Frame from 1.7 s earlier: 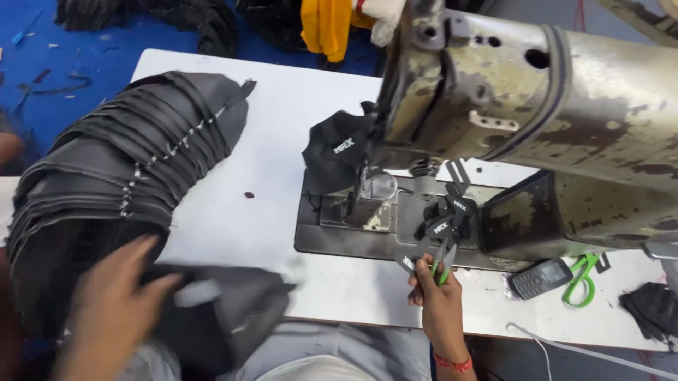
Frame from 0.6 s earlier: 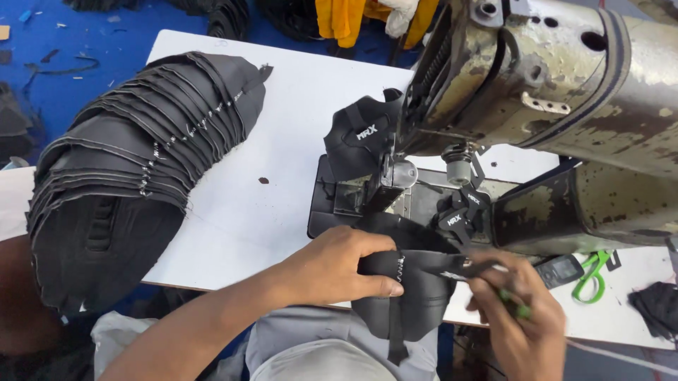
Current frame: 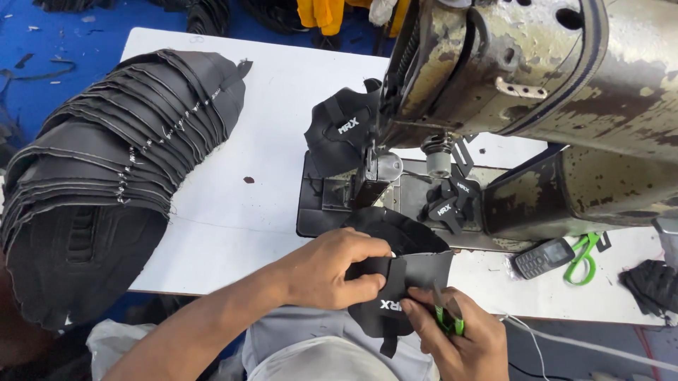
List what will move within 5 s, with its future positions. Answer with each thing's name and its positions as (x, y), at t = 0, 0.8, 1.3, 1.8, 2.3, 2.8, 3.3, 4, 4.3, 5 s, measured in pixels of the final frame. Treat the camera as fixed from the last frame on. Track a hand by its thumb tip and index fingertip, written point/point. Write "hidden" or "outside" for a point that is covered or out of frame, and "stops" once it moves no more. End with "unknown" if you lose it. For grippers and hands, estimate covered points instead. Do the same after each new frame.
black shoe upper: (397, 275) (386, 279) (385, 275) (386, 274) (374, 277) (375, 276) (376, 264) (367, 208) (371, 199) (369, 192)
black HRX logo patch: (392, 301) (388, 282) (387, 280) (387, 278) (375, 281) (376, 281) (376, 270) (368, 210) (369, 200) (367, 191)
green-handled thread snips: (448, 315) (444, 257) (441, 255) (441, 253) (436, 256) (438, 255) (434, 244) (422, 184) (422, 171) (420, 165)
left hand: (381, 287)/(377, 275) (390, 262)/(380, 252) (386, 262)/(378, 253) (387, 258)/(373, 250) (375, 260)/(361, 253) (377, 260)/(360, 254) (370, 245)/(356, 243) (362, 183)/(365, 189) (365, 177)/(367, 185) (349, 181)/(364, 172)
right hand: (408, 308)/(414, 295) (408, 279)/(417, 233) (400, 275)/(420, 243) (401, 274)/(423, 242) (395, 283)/(420, 246) (398, 281)/(423, 249) (397, 268)/(424, 242) (386, 205)/(404, 176) (385, 192)/(402, 167) (390, 186)/(398, 166)

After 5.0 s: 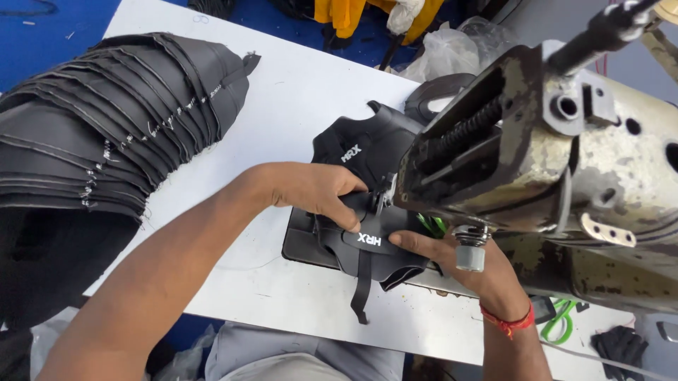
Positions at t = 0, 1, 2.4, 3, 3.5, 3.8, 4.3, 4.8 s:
black shoe upper: (362, 146) (362, 146) (362, 146) (362, 146) (362, 146) (362, 146) (322, 155) (281, 111)
black shoe upper: (371, 241) (370, 232) (374, 214) (378, 209) (380, 212) (373, 217) (360, 234) (360, 234)
black HRX logo patch: (370, 239) (372, 206) (372, 197) (370, 191) (383, 177) (372, 190) (366, 222) (366, 222)
green-handled thread snips: (431, 223) (425, 230) hidden hidden hidden hidden (487, 255) (406, 277)
left hand: (354, 230)/(368, 213) (374, 167)/(385, 141) (376, 214)/(354, 173) (368, 209)/(345, 167) (369, 192)/(367, 142) (380, 144)/(363, 146) (315, 210)/(301, 236) (296, 189)/(269, 183)
right hand: (396, 242)/(406, 215) (407, 246)/(392, 219) (421, 204)/(413, 191) (427, 204)/(418, 187) (433, 217)/(418, 193) (428, 220)/(417, 206) (509, 253)/(471, 260) (370, 274)/(401, 257)

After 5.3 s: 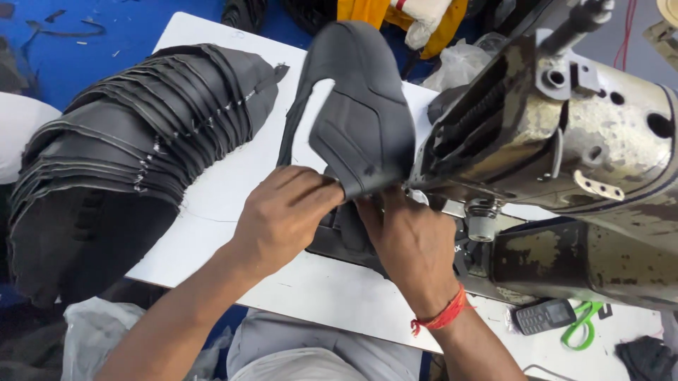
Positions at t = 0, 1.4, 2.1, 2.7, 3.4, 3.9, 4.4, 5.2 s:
black shoe upper: (350, 228) (382, 224) (382, 222) (383, 224) (388, 225) (387, 222) (376, 216) (378, 206)
green-handled thread snips: hidden (435, 231) (439, 226) (435, 225) (449, 228) (458, 224) (438, 219) (435, 209)
left hand: (330, 197)/(332, 190) (386, 209)/(382, 193) (377, 216)/(383, 191) (384, 217)/(381, 190) (388, 216)/(380, 190) (387, 212)/(379, 187) (356, 191)/(372, 194) (377, 196)/(377, 195)
right hand: (360, 198)/(385, 201) (398, 233)/(413, 231) (409, 225)/(420, 224) (406, 228)/(415, 225) (422, 224)/(425, 225) (434, 217)/(433, 213) (405, 215)/(415, 208) (405, 214)/(407, 213)

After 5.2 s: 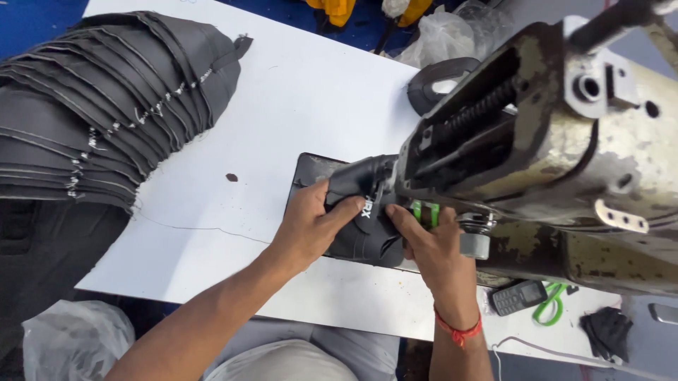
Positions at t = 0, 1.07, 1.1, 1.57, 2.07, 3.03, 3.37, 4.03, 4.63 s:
black shoe upper: (363, 212) (366, 198) (366, 198) (369, 179) (368, 177) (357, 187) (365, 187) (360, 209) (350, 215)
black HRX logo patch: (368, 207) (373, 196) (373, 195) (379, 171) (377, 168) (362, 181) (372, 183) (365, 201) (364, 205)
green-handled thread snips: (425, 213) (386, 284) (385, 285) (395, 251) (400, 248) hidden hidden hidden (399, 266)
left hand: (361, 201)/(361, 197) (367, 211)/(360, 163) (368, 211)/(361, 162) (373, 190)/(373, 142) (371, 187)/(365, 138) (373, 197)/(361, 180) (381, 199)/(370, 183) (370, 260)/(366, 285) (368, 207)/(372, 176)
right hand: (393, 219)/(395, 217) (370, 267)/(378, 241) (370, 268)/(377, 241) (382, 238)/(389, 214) (388, 234)/(394, 209) unknown

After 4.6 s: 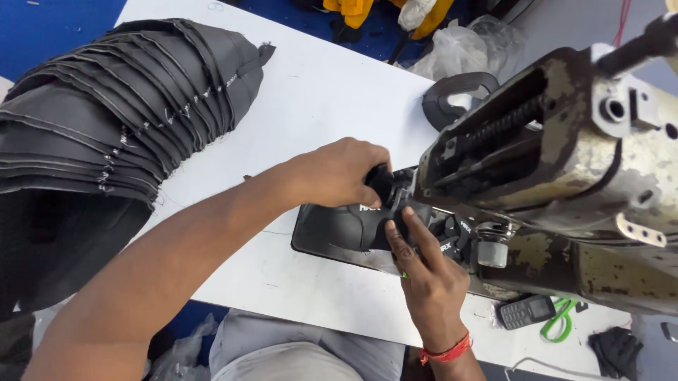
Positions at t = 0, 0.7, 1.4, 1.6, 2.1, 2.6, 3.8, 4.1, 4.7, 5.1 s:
black shoe upper: (355, 217) (372, 212) (369, 194) (372, 184) (376, 170) (366, 187) stops
black shoe upper: (51, 241) (51, 241) (51, 241) (51, 241) (51, 241) (36, 265) (313, 273) (314, 314) (386, 343) (402, 325)
black HRX logo patch: (370, 207) (376, 209) (386, 183) (389, 175) (397, 155) (396, 176) stops
black HRX logo patch: hidden hidden hidden hidden hidden hidden (404, 300) (408, 342) (448, 317) (394, 353)
green-handled thread snips: (402, 268) (418, 258) (412, 255) (412, 252) (462, 260) hidden (438, 313) (443, 340) (506, 357) (451, 367)
left hand: (374, 210)/(378, 180) (376, 217)/(383, 180) (388, 177)/(409, 175) (395, 172)/(412, 170) (429, 125)/(417, 120) outside (334, 363)/(328, 297) outside/(321, 353) (383, 363)/(374, 319) (389, 338)/(394, 315)
right hand: (398, 243)/(389, 221) (416, 234)/(404, 212) (422, 234)/(412, 208) (422, 233)/(414, 204) (455, 249)/(454, 242) (462, 239)/(460, 223) (420, 310)/(413, 304) (418, 338)/(412, 340) (472, 335)/(473, 322) (410, 353)/(414, 339)

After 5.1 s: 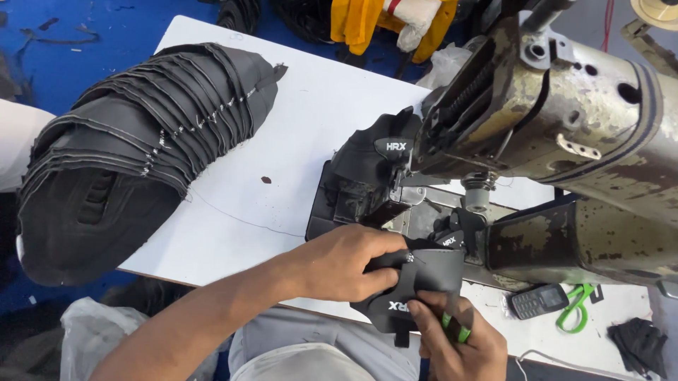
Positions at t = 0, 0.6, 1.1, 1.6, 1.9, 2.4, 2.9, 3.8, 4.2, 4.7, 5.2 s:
black shoe upper: (408, 286) (403, 284) (393, 284) (394, 283) (392, 279) (393, 279) (394, 279) (386, 277) (384, 276) (382, 266) (380, 228)
black HRX logo patch: (400, 304) (400, 298) (394, 287) (395, 285) (394, 282) (394, 283) (395, 282) (384, 277) (382, 276) (380, 265) (381, 225)
green-handled thread snips: (456, 320) (461, 304) (454, 265) (454, 265) (455, 263) (454, 262) (455, 261) (448, 261) (447, 258) (442, 245) (440, 206)
left hand: (393, 279)/(397, 264) (399, 278)/(389, 266) (394, 268)/(385, 260) (394, 267)/(390, 257) (396, 265)/(391, 250) (397, 264)/(384, 255) (397, 260)/(389, 253) (385, 254)/(379, 246) (381, 251)/(378, 245) (380, 236)/(369, 236) (380, 198)/(367, 207)
right hand: (417, 309)/(420, 299) (421, 298)/(426, 293) (403, 277)/(426, 245) (404, 278)/(435, 248) (405, 275)/(439, 244) (402, 279)/(437, 249) (406, 279)/(437, 247) (401, 279)/(425, 243) (399, 275)/(424, 244) (395, 261)/(426, 226) (401, 223)/(418, 194)

